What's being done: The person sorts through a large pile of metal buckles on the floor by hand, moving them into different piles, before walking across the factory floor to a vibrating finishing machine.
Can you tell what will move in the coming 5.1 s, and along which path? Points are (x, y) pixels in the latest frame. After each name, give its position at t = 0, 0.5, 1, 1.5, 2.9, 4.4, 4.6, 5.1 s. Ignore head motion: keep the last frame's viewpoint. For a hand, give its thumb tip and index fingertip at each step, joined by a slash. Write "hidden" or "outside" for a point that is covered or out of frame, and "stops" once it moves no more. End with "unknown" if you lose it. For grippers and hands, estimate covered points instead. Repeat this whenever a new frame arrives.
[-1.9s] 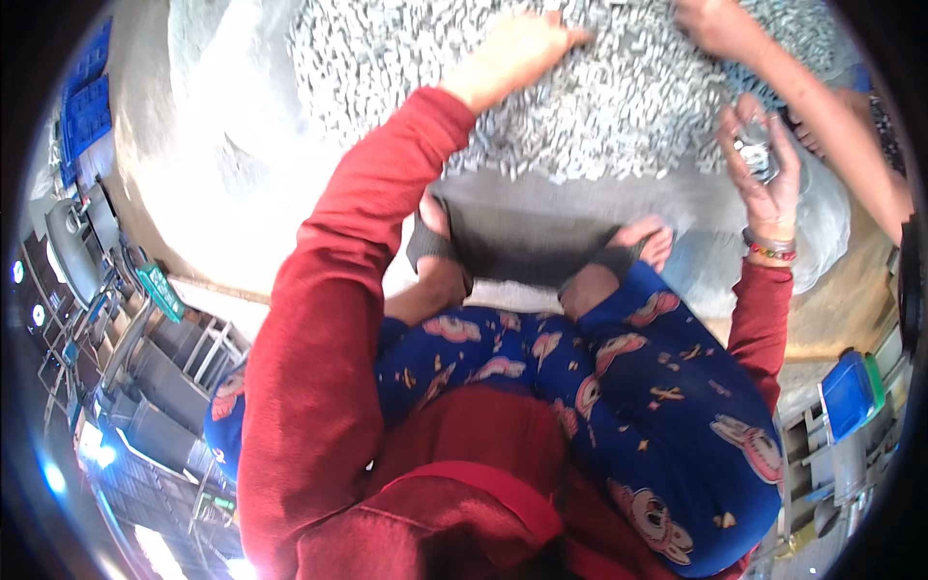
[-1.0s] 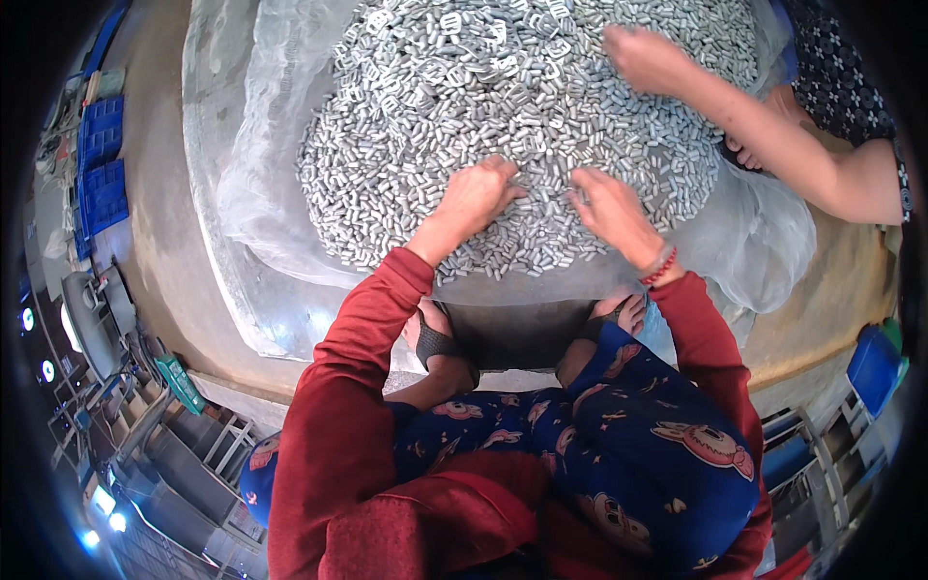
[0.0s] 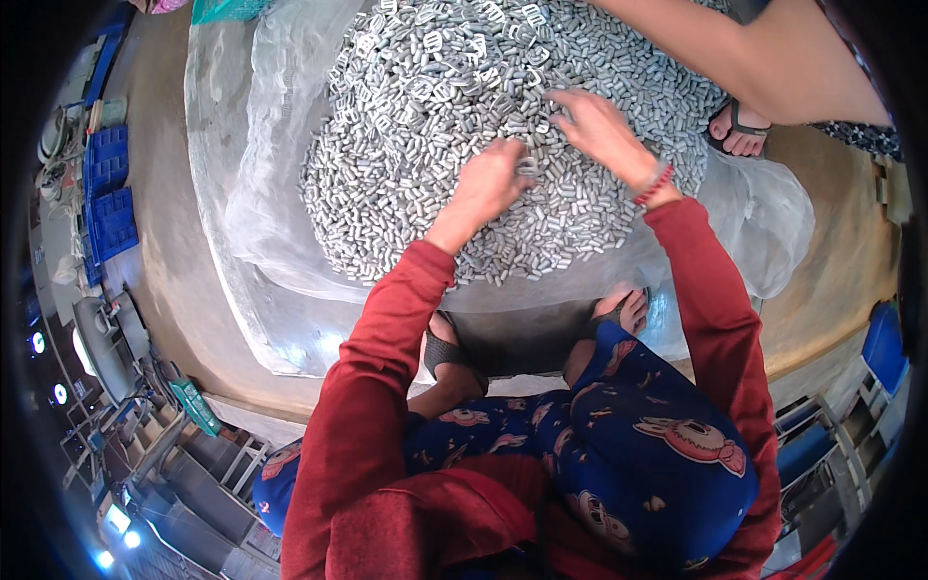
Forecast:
handful of metal buckles: (613, 181) (588, 175) (650, 180) (651, 177) hidden hidden hidden hidden
handful of metal buckles: (465, 165) (462, 165) (482, 148) hidden hidden hidden hidden hidden
handful of metal buckles: hidden hidden hidden hidden hidden (617, 145) (618, 151) (597, 162)
left hand: (532, 176)/(521, 154) (476, 137)/(482, 125) (501, 154)/(494, 156) (540, 166)/(544, 155) (433, 161)/(404, 145) (525, 164)/(515, 147) (536, 159)/(533, 145) (567, 134)/(581, 145)
right hand: (554, 117)/(555, 100) (582, 181)/(596, 177) (645, 168)/(642, 172) (664, 145)/(640, 149) (512, 113)/(497, 59) (606, 163)/(609, 141) (623, 142)/(608, 141) (603, 178)/(599, 117)

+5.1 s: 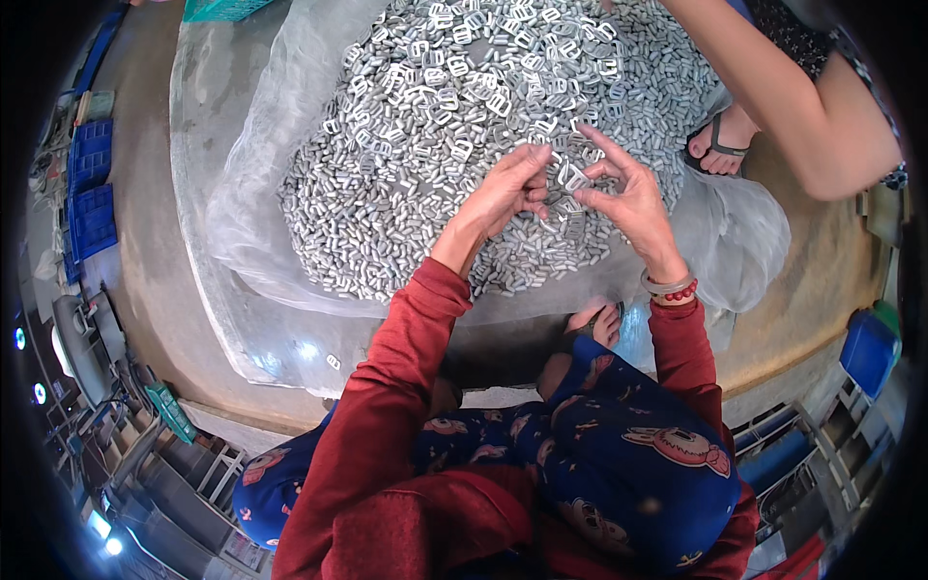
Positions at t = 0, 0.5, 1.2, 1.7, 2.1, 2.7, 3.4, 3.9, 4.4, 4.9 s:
handful of metal buckles: (574, 180) (577, 172) (574, 193) (572, 205) (696, 185) (569, 191) (629, 191) (621, 182) (599, 198) (620, 178)
left hand: (546, 152)/(559, 163) (553, 154)/(551, 154) (574, 176)/(578, 168) (554, 180)/(578, 175) (518, 121)/(530, 158) (514, 149)/(514, 156) (540, 188)/(537, 169) (591, 207)/(594, 176) (578, 185)/(574, 178) (534, 148)/(534, 169)
right hand: (580, 195)/(578, 135) (589, 184)/(576, 191) (577, 201)/(569, 198) (584, 202)/(575, 206) (694, 197)/(681, 175) (561, 192)/(574, 194) (635, 171)/(611, 162) (619, 177)/(619, 163) (606, 194)/(595, 188) (600, 184)/(604, 175)

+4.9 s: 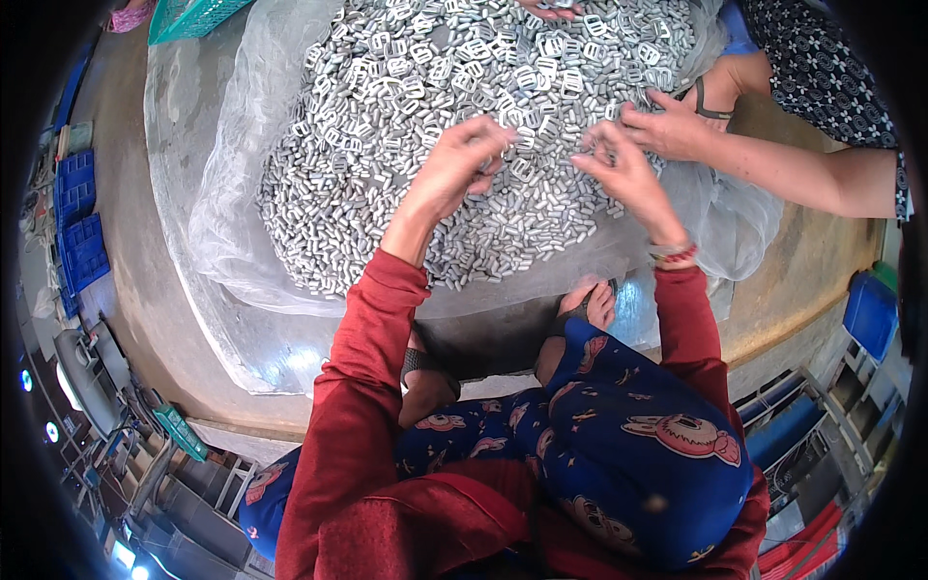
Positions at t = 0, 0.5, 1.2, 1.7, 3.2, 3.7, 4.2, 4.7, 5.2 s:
handful of metal buckles: (600, 149) (588, 166) (571, 190) (585, 188) (575, 188) (580, 175) (577, 142) (543, 184) (583, 180)
handful of metal buckles: hidden hidden hidden hidden hidden (532, 169) (515, 155) (498, 142) (480, 129)
left hand: (506, 127)/(508, 148) (527, 181)/(526, 155) (544, 166)/(547, 154) (550, 191)/(558, 178) (535, 161)/(535, 150) (532, 161)/(540, 160) (495, 136)/(483, 138) (445, 141)/(443, 132) (484, 81)/(497, 112)
right hand: (580, 157)/(584, 149) (550, 180)/(552, 168) (560, 174)/(541, 163) (570, 190)/(542, 160) (559, 179)/(543, 171) (573, 158)/(560, 156) (565, 140)/(556, 133) (541, 196)/(550, 177) (591, 145)/(609, 163)

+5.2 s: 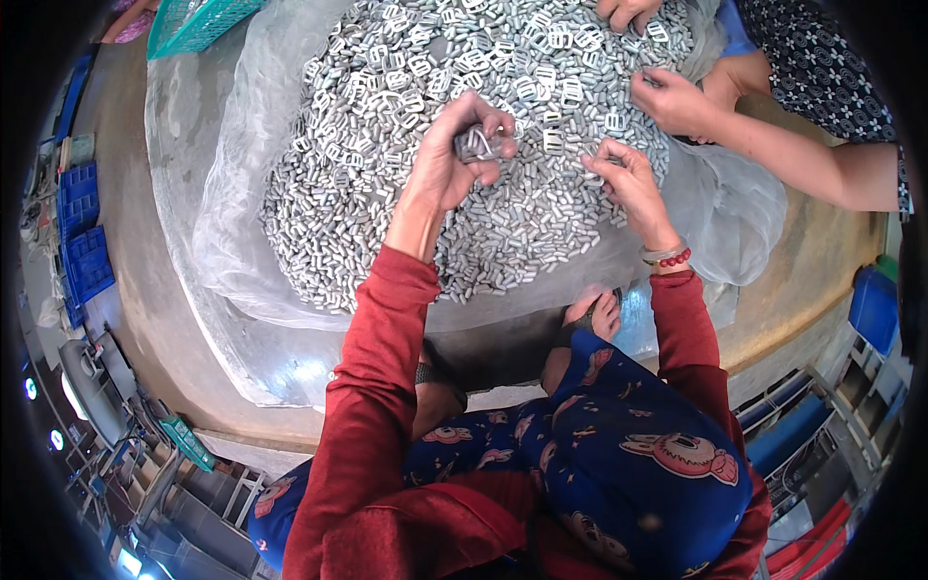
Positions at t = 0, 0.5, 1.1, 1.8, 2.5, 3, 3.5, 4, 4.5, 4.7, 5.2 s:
handful of metal buckles: (582, 191) (629, 186) (591, 130) (559, 136) (571, 157) (570, 187) (642, 155) (612, 149) (586, 145) (590, 128) (596, 151)
handful of metal buckles: (477, 145) hidden hidden (434, 150) (527, 164) (500, 176) (394, 166) (397, 172) (401, 178) (406, 192) hidden
left hand: (479, 96)/(494, 127) (533, 132)/(520, 126) (476, 136)/(461, 117) (470, 154)/(470, 157) (541, 175)/(538, 151) (525, 171)/(526, 154) (389, 150)/(400, 127) (473, 195)/(456, 171) (380, 146)/(408, 169) (386, 150)/(405, 188) (461, 197)/(458, 191)
right hand: (589, 155)/(607, 173) (616, 159)/(610, 153) (574, 123)/(563, 121) (554, 138)/(553, 127) (567, 161)/(565, 155) (553, 168)/(551, 171) (647, 118)/(632, 127) (516, 124)/(520, 116) (574, 150)/(571, 140) (598, 136)/(597, 119) (585, 113)/(571, 126)

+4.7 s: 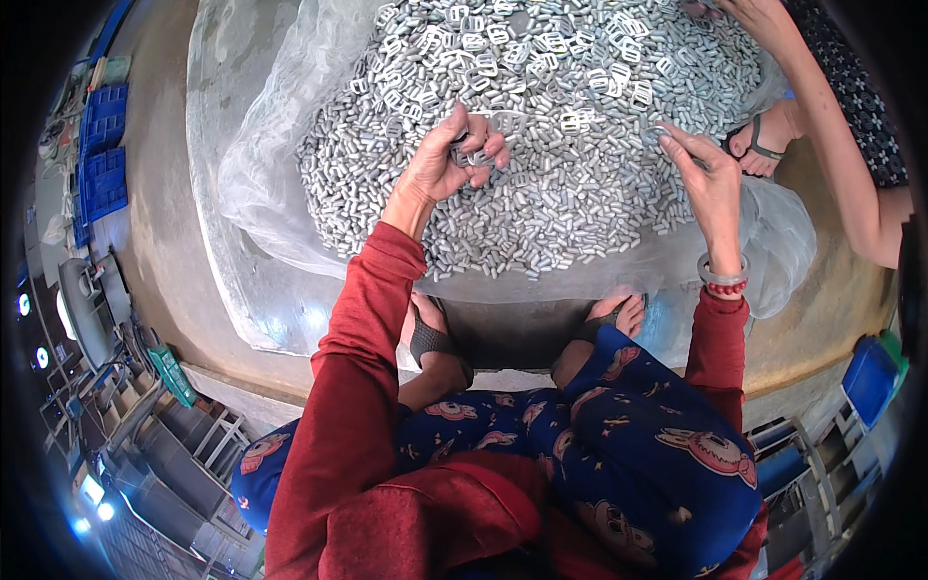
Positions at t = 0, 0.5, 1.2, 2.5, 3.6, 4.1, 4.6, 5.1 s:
handful of metal buckles: (661, 133) (665, 156) hidden (579, 164) (654, 177) (647, 166) (639, 154) hidden
handful of metal buckles: (471, 151) hidden hidden hidden hidden (400, 105) (404, 95) (408, 86)
left hand: (461, 104)/(470, 147) (516, 171)/(513, 164) (540, 142)/(534, 128) (507, 159)/(499, 144) (508, 134)/(503, 116) (391, 88)/(401, 64) (461, 131)/(436, 129) (416, 67)/(425, 72)
right hand: (667, 143)/(668, 127) (663, 117)/(645, 127) (586, 164)/(589, 137) (577, 170)/(576, 153) (655, 158)/(646, 151) (507, 173)/(488, 160) (637, 145)/(613, 121) (528, 116)/(531, 107)

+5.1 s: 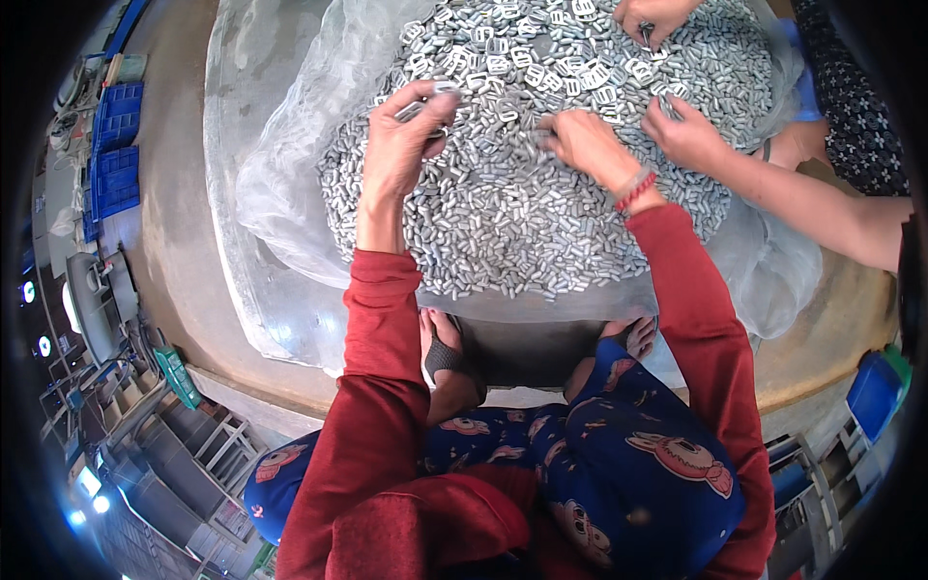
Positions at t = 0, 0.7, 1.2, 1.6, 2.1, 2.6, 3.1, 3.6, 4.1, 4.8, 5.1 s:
handful of metal buckles: hidden hidden (677, 198) (641, 207) (623, 219) (615, 232) (629, 237) (634, 228) (655, 202) hidden hidden
handful of metal buckles: (435, 110) (510, 141) (552, 162) (554, 165) (559, 169) (569, 171) (578, 173) (587, 175) (562, 192) outside hidden
left hand: (444, 92)/(452, 97) (524, 116)/(520, 127) (566, 182)/(565, 169) (561, 168)/(551, 158) (592, 178)/(574, 182) (572, 192)/(570, 187) (615, 195)/(586, 185) (608, 187)/(608, 172) (562, 183)/(571, 186) outside (489, 13)/(496, 23)
right hand: (547, 140)/(549, 131) (588, 166)/(591, 145) (688, 175)/(675, 173) (624, 180)/(619, 184) (612, 190)/(597, 194) (598, 200)/(585, 203) (613, 204)/(604, 209) (625, 193)/(613, 193) (670, 165)/(652, 174) (672, 177)/(670, 146) (644, 152)/(656, 105)

